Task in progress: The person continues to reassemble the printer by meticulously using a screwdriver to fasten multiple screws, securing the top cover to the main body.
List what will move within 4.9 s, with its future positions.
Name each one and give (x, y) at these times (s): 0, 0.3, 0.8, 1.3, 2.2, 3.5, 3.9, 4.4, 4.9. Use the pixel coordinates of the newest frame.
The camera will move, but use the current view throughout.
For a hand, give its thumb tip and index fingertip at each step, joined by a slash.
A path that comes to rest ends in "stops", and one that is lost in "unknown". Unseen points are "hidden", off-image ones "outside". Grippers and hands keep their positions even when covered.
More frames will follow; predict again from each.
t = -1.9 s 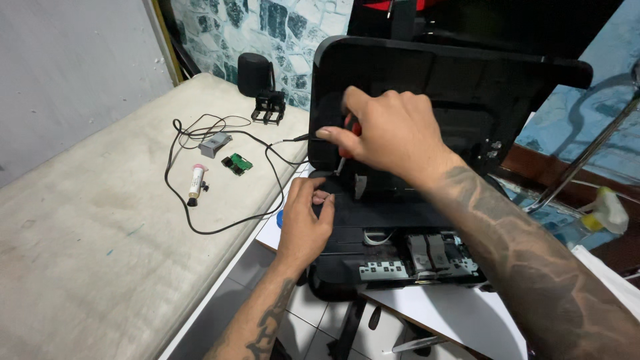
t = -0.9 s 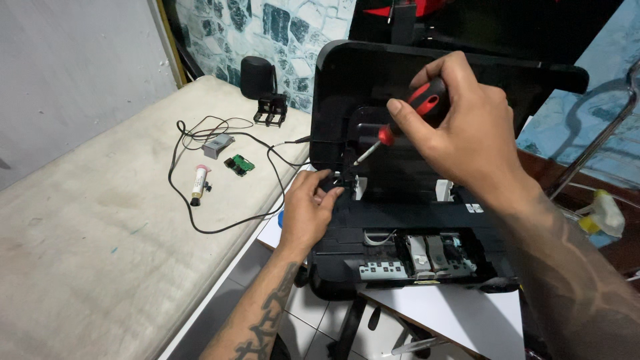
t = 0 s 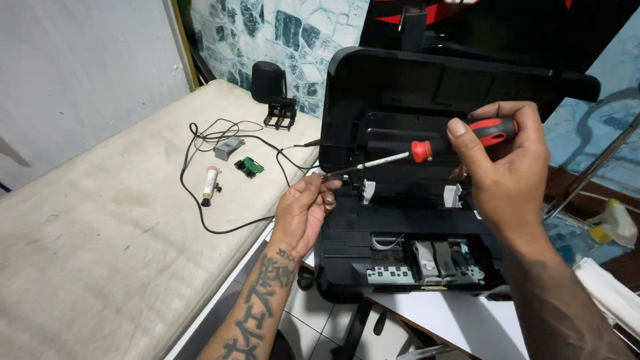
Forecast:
red and black screwdriver: (422, 151) (419, 154) (421, 153) (393, 131) (369, 144) (370, 144) (378, 139) (421, 130) (469, 156)
left hand: (318, 179)/(322, 177) (318, 177)/(322, 177) (308, 172)/(330, 171) (316, 180)/(311, 167) (322, 192)/(319, 177) (323, 193)/(317, 177) (338, 173)/(328, 172) (348, 171)/(330, 191) (340, 167)/(331, 183)
right hand: (454, 124)/(481, 117) (449, 131)/(477, 121) (445, 148)/(478, 115) (400, 116)/(417, 76) (367, 130)/(374, 99) (371, 129)/(374, 91) (380, 127)/(388, 91) (433, 113)/(453, 73) (500, 137)/(540, 94)

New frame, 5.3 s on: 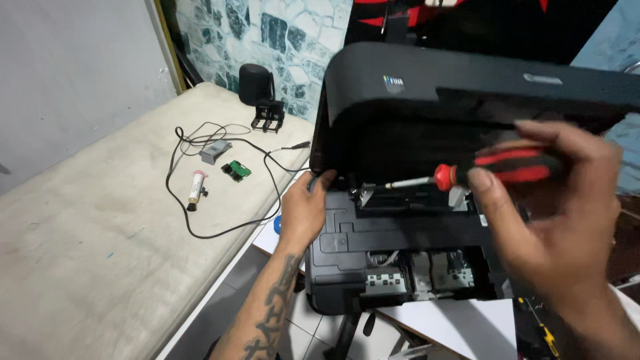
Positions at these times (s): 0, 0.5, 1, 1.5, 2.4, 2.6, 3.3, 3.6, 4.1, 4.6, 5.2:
red and black screwdriver: (448, 177) (456, 190) (480, 193) (508, 210) (511, 195) (513, 203) (515, 220) (518, 206) (514, 221) (499, 172) (479, 179)
black Canon printer: (425, 200) (433, 196) (443, 194) (464, 196) (472, 195) (474, 197) (480, 204) (482, 200) (481, 201) (474, 193) (463, 196)
left hand: (329, 171)/(332, 178) (322, 180)/(332, 176) (330, 171)/(331, 191) (337, 166)/(345, 177) (338, 171)/(347, 175) (337, 170)/(342, 181) (340, 171)/(347, 183) (340, 170)/(344, 184) (337, 170)/(343, 182) (339, 169)/(341, 161) (333, 172)/(336, 191)
right hand: (477, 176)/(534, 127) (488, 199)/(551, 154) (519, 205)/(583, 157) (553, 230)/(631, 186) (561, 210)/(639, 162) (560, 220)/(639, 170) (571, 238)/(582, 201) (569, 221)/outside (558, 245)/(636, 208) (539, 181)/(598, 129) (512, 186)/(569, 140)

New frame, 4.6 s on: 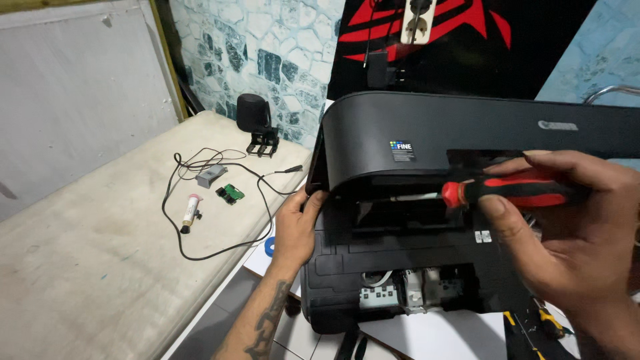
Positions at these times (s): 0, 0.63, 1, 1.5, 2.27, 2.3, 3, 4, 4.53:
red and black screwdriver: (456, 194) (440, 201) (407, 189) (384, 191) (378, 192) (379, 192) (380, 195) (369, 200) (347, 193)
black Canon printer: (435, 213) (427, 217) (416, 226) (408, 229) stops
left hand: (321, 191)/(325, 184) (316, 194)/(320, 213) (316, 204)/(307, 234) (312, 202)/(303, 233) (312, 203)/(311, 235) (312, 204)/(309, 236) (314, 203)/(306, 235) (315, 204)/(308, 234) (312, 202)/(310, 231)
right hand: (491, 202)/(536, 155) (470, 207)/(514, 165) (429, 188)/(452, 147) (399, 189)/(414, 149) (392, 190)/(405, 150) (393, 190)/(406, 150) (393, 195)/(407, 153) (381, 202)/(387, 163) (348, 188)/(353, 165)

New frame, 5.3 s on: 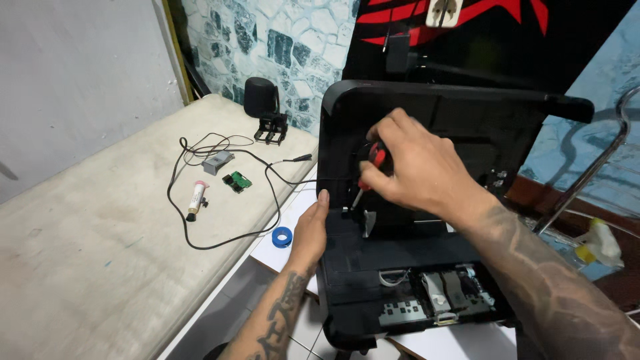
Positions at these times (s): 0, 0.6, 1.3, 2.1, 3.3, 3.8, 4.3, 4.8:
left hand: (326, 187)/(333, 198) (349, 201)/(337, 186) (372, 186)/(359, 171) (318, 198)/(316, 196) (335, 227)/(313, 222) (336, 228)/(316, 222) (334, 227)/(315, 222) (330, 228)/(320, 217)
right hand: (359, 166)/(374, 140) (357, 162)/(381, 140) (348, 162)/(368, 139) (366, 162)/(373, 141) (359, 160)/(382, 146) (363, 169)/(369, 141) (352, 166)/(368, 152) (353, 161)/(390, 146)

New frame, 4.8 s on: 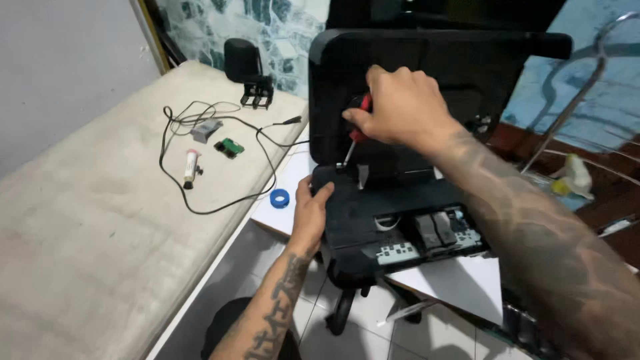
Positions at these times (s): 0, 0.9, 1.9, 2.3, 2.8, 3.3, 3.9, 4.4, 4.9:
red and black screwdriver: (358, 132) outside (628, 304) (620, 301) outside outside outside (609, 285) (598, 286)
black Canon printer: (410, 178) (415, 175) (390, 167) (391, 161) stops
left hand: (328, 184)/(317, 176) (352, 238)/(330, 224) (291, 205)/(290, 219) (277, 211)/(251, 201) (437, 244)/(431, 220) (552, 267)/(554, 242) (507, 237)/(518, 238) (445, 230)/(452, 233) (441, 231)/(447, 235)
right hand: (347, 114)/(382, 96) outside outside outside outside outside outside outside outside

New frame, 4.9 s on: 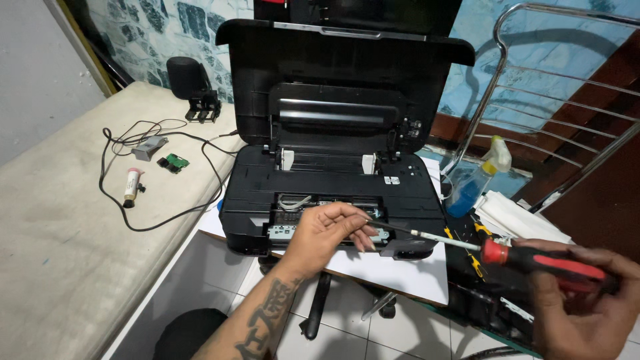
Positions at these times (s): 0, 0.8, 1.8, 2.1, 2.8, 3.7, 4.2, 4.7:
red and black screwdriver: (495, 252) (505, 119) (431, 113) (429, 114) (428, 115) (427, 115) (441, 106) (465, 95)
left hand: (363, 219)/(370, 222) (371, 147)/(380, 157) (415, 136)/(417, 135) (412, 138)/(416, 137) (414, 138)/(415, 138) (413, 140)/(416, 140) (403, 136)/(406, 135) (401, 156)/(402, 144)
right hand: (536, 264)/(584, 257) (535, 95)/(586, 58) (434, 94)/(447, 69) (430, 98)/(443, 72) (429, 98)/(442, 74) (428, 100)/(441, 75) (448, 87)/(465, 59) (479, 70)/(502, 44)

